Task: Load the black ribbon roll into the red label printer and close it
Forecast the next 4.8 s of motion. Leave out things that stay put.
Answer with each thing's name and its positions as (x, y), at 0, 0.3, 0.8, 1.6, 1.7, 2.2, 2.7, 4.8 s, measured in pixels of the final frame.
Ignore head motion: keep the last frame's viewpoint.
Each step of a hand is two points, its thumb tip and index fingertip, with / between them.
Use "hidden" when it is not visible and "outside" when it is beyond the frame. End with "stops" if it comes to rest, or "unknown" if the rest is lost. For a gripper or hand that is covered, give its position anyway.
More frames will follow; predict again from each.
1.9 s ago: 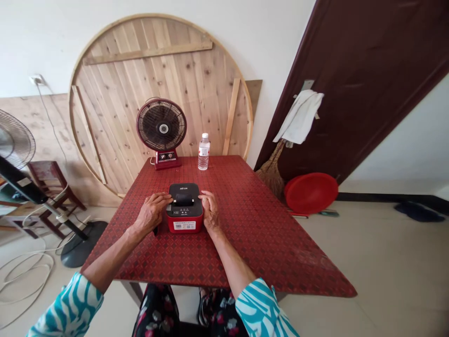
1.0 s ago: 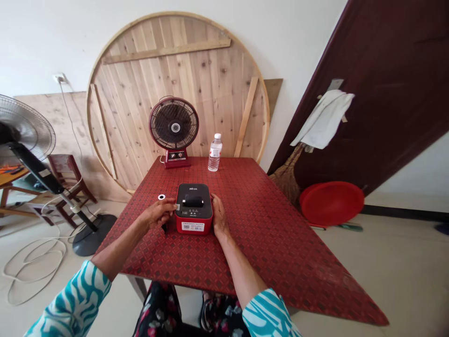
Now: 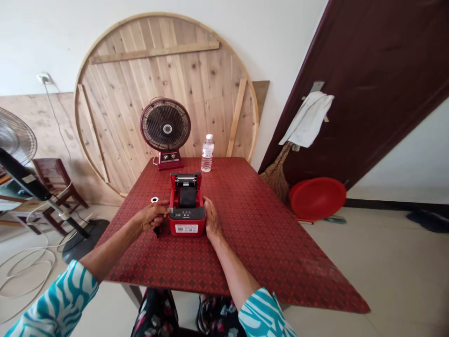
black ribbon roll: (187, 196) (187, 196) (189, 193) (189, 197) (187, 194) (162, 190) stops
black ribbon roll: (155, 202) (155, 202) (155, 202) (155, 202) (155, 202) (155, 202) (155, 202) (185, 203)
left hand: (169, 211)/(169, 204) (168, 196)/(169, 196) (184, 203)/(190, 204) (187, 202)/(196, 197) (183, 197)/(190, 190) (160, 191)/(161, 186) (153, 197)/(154, 190) (180, 212)/(186, 210)

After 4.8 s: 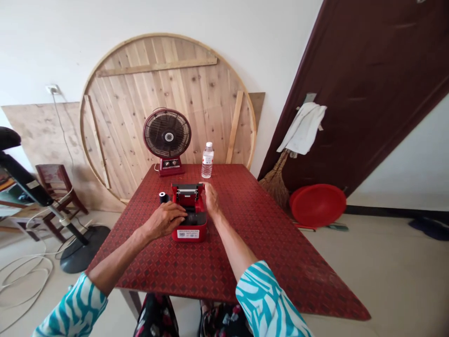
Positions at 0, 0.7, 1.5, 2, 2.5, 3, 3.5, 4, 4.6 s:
black ribbon roll: (187, 208) hidden hidden (187, 210) (187, 210) (188, 205) (186, 199) (160, 209) (160, 206)
left hand: (182, 216)/(188, 215) (168, 217)/(178, 210) (173, 214)/(173, 207) (173, 216)/(173, 207) (175, 207)/(176, 203) (188, 211)/(193, 210) (184, 203)/(189, 193) (161, 211)/(159, 205) (163, 197)/(162, 191)

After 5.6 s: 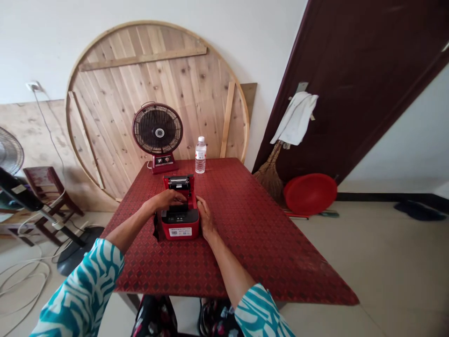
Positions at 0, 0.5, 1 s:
left hand: (182, 206)/(186, 207) (174, 218)/(179, 217) (156, 214)/(171, 208)
right hand: (200, 202)/(196, 196) (200, 185)/(192, 185) (201, 208)/(194, 207)

